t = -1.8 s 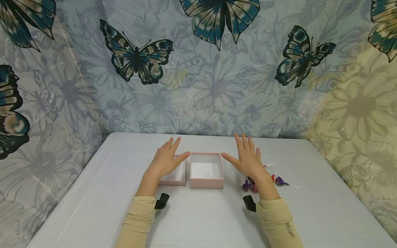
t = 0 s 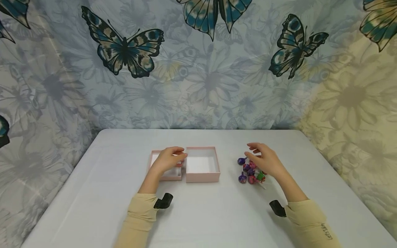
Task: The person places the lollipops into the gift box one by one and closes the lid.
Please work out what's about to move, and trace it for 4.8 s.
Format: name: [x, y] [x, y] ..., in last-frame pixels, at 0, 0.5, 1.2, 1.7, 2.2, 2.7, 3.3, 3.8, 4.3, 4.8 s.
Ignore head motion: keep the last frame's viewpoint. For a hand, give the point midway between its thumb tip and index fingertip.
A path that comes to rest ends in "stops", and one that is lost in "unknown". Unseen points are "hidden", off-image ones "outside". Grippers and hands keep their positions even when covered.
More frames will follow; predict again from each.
purple lollipop: hidden hidden [274, 170] [274, 170] [268, 162] [248, 156] [221, 146] [200, 147] [191, 156] [191, 157]
right hand: [253, 149] [274, 166] [280, 171] [280, 171] [273, 163] [254, 156] [227, 148] [205, 148] [197, 156] [194, 158]

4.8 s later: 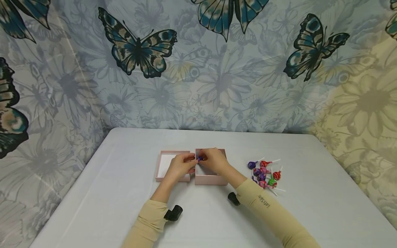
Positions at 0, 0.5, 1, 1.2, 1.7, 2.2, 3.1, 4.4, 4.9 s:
right hand: [203, 160] [203, 160] [204, 160] [205, 160] [207, 158] [218, 152] [256, 163] [288, 172] [285, 176]

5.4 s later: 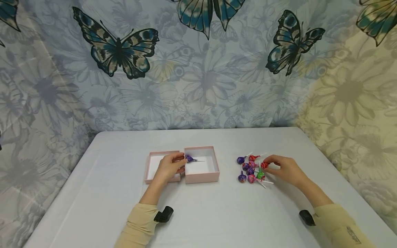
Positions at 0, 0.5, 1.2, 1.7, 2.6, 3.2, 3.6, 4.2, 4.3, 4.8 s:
red lollipop: [264, 165] [257, 159] [243, 154] [228, 153] [196, 156] [190, 164] stops
right hand: [270, 167] [262, 162] [250, 155] [233, 154] [201, 158] [195, 167] [193, 167] [194, 165] [194, 164] [196, 161]

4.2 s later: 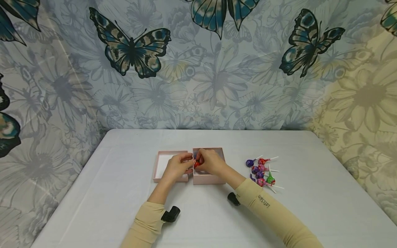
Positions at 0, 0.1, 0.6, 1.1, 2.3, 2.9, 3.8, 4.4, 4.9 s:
right hand: [202, 165] [202, 165] [205, 162] [211, 155] [264, 160] [281, 169] [278, 181] [279, 182] [277, 179]

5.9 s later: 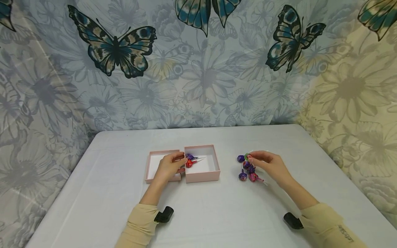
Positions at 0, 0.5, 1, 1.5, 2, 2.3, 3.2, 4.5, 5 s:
green lollipop: [248, 157] [237, 151] [217, 148] [199, 153] [192, 162] [191, 168] hidden [189, 169] [189, 169]
right hand: [255, 157] [244, 152] [224, 148] [206, 153] [198, 163] [197, 169] stops

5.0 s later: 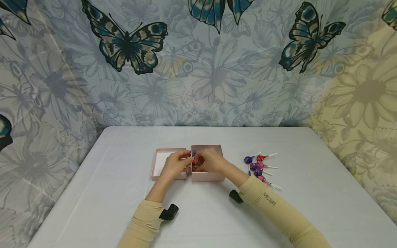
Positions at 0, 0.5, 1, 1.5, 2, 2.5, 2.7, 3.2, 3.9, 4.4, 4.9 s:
right hand: [202, 169] [202, 169] [203, 160] [213, 151] [226, 152] [252, 158] [261, 161] [271, 169] [269, 178] stops

